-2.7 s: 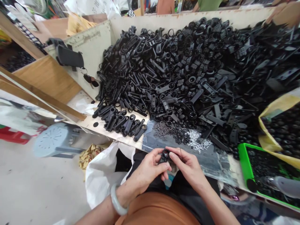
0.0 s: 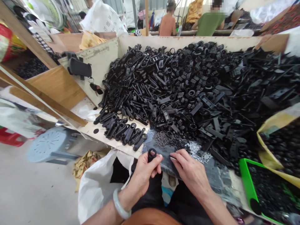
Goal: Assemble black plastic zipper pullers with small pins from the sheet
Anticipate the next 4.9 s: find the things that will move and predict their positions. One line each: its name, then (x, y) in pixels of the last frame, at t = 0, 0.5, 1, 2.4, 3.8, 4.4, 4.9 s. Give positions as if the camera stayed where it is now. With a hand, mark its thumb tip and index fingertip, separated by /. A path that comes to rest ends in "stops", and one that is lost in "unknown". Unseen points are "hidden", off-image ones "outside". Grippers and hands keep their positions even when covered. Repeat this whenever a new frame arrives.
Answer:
black plastic puller with ring end: (151, 157) (158, 168) (159, 167) (157, 157) (153, 160) (158, 162) (160, 166)
thin metal pin tool: (173, 157) (178, 160) (185, 162) (182, 160) (180, 160) (182, 168) (185, 172)
left hand: (164, 153)/(159, 159) (172, 165)/(168, 171) (172, 166)/(169, 171) (170, 156)/(165, 162) (166, 156)/(162, 161) (171, 160)/(167, 166) (173, 166)/(171, 173)
right hand: (174, 157)/(170, 156) (173, 170)/(170, 172) (172, 167)/(171, 169) (170, 159)/(169, 163) (174, 158)/(171, 160) (173, 164)/(171, 165) (175, 167)/(172, 171)

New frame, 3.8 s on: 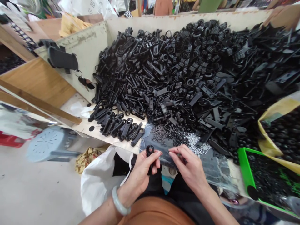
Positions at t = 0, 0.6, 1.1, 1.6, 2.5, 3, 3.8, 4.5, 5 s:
black plastic puller with ring end: (150, 156) (155, 158) (158, 161) (159, 160) (167, 165) (167, 164) (163, 157) stops
thin metal pin tool: (178, 154) (180, 163) (183, 166) (185, 166) (187, 171) (183, 169) (170, 165) (169, 161) (169, 164)
left hand: (163, 152)/(159, 156) (168, 155)/(164, 161) (171, 161)/(169, 168) (171, 160)/(168, 165) (173, 181)/(174, 167) (169, 178)/(172, 167) (167, 160)/(169, 157) (166, 158)/(168, 155) (166, 158)/(167, 156)
right hand: (172, 152)/(169, 154) (170, 158)/(168, 160) (172, 162)/(170, 165) (172, 164)/(169, 163) (173, 167)/(172, 166) (172, 166)/(171, 165) (174, 165)/(164, 159) (180, 168)/(168, 158) (176, 167)/(165, 161)

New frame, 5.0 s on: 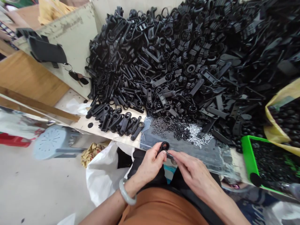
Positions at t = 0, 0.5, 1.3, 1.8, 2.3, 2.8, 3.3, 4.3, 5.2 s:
black plastic puller with ring end: (163, 149) (162, 149) (155, 148) (155, 148) (159, 149) (160, 151) (172, 149) (168, 149) (168, 155)
flat black plastic strip: hidden hidden hidden hidden (206, 127) (217, 132) (188, 152) (202, 145) (202, 145)
thin metal pin tool: (170, 156) (169, 155) (209, 118) (166, 115) (198, 122) (245, 131) (227, 139) (192, 156) (177, 152)
left hand: (166, 151)/(168, 148) (165, 150)/(167, 145) (161, 144)/(158, 140) (160, 145)/(157, 139) (165, 146)/(160, 141) (169, 150)/(162, 142) (173, 147)/(175, 140) (174, 149)/(175, 144) (168, 161)/(171, 149)
right hand: (177, 159)/(166, 153) (177, 161)/(167, 153) (205, 120)/(201, 119) (167, 116)/(164, 116) (220, 124)/(219, 129) (221, 131)/(215, 138) (194, 153)/(190, 154) (172, 154)/(172, 159) (164, 158)/(160, 152)

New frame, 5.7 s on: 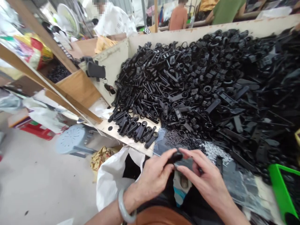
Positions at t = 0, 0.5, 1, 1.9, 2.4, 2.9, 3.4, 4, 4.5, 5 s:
black plastic puller with ring end: (174, 158) (138, 128) hidden hidden hidden hidden hidden hidden hidden hidden
black plastic puller with ring end: hidden (185, 121) (177, 151) (172, 156) (175, 171) (179, 176) (180, 170) (181, 171) (188, 181) (173, 167)
thin metal pin tool: (188, 138) (186, 119) hidden hidden hidden (205, 179) (204, 180) (211, 183) (216, 185) (199, 164)
left hand: (167, 160)/(173, 150) (141, 130)/(141, 121) (171, 142)/(173, 132) (184, 151)/(180, 150) (180, 157)/(185, 160) (183, 169)/(191, 171) (188, 174)/(189, 166) (185, 174)/(188, 173) (189, 184)/(196, 179) (176, 175)/(177, 166)
right hand: (180, 164)/(179, 151) (183, 121)/(183, 118) (180, 140)/(181, 139) (184, 156)/(182, 155) (192, 167)/(186, 157) (194, 171)/(188, 166) (191, 172)/(185, 170) (192, 177)/(184, 174) (192, 180)/(190, 161) (179, 164)/(176, 158)

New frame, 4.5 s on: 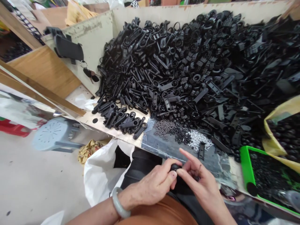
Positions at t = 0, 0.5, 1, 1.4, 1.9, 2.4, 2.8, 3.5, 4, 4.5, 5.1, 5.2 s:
black plastic puller with ring end: (174, 168) (161, 156) (159, 156) (154, 149) (167, 140) (151, 144) (154, 147) (155, 149) (157, 151) (161, 155) (164, 156) (164, 155)
thin metal pin tool: (199, 169) (185, 152) (177, 154) (184, 149) (180, 140) (172, 147) (180, 150) (182, 151) (184, 158) (188, 159) (180, 160) (179, 160)
left hand: (175, 171)/(182, 165) (164, 163)/(165, 154) (166, 162)/(163, 159) (161, 153)/(161, 151) (164, 141)/(166, 144) (163, 141)/(159, 145) (167, 146)/(162, 150) (168, 150)/(165, 153) (170, 150)/(163, 154) (173, 153)/(169, 156) (172, 169)/(169, 156) (172, 168)/(169, 155)
right hand: (179, 167)/(177, 150) (167, 153)/(164, 148) (164, 155)/(160, 148) (177, 148)/(174, 143) (178, 138)/(176, 141) (174, 144)/(170, 146) (171, 147)/(166, 149) (171, 149)/(166, 152) (172, 153)/(168, 151) (177, 153)/(172, 150) (171, 155)/(167, 152) (172, 155)/(167, 152)

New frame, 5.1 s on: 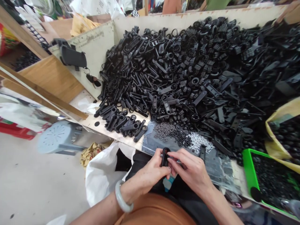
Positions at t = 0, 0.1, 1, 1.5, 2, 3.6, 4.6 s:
black plastic puller with ring end: (165, 159) (165, 158) (166, 156) (162, 153) (161, 151) stops
thin metal pin tool: (180, 164) (180, 163) (179, 159) (173, 161) (169, 159) stops
left hand: (172, 173)/(170, 159) (172, 171)/(170, 158) (170, 168)/(169, 155) (169, 156)/(166, 155) (166, 152)/(164, 151) stops
right hand: (172, 158)/(167, 155) (172, 158)/(167, 155) (170, 155)/(171, 159) (172, 158)/(165, 158) (180, 162)/(169, 155) (173, 158)/(165, 159) (179, 161)/(168, 154)

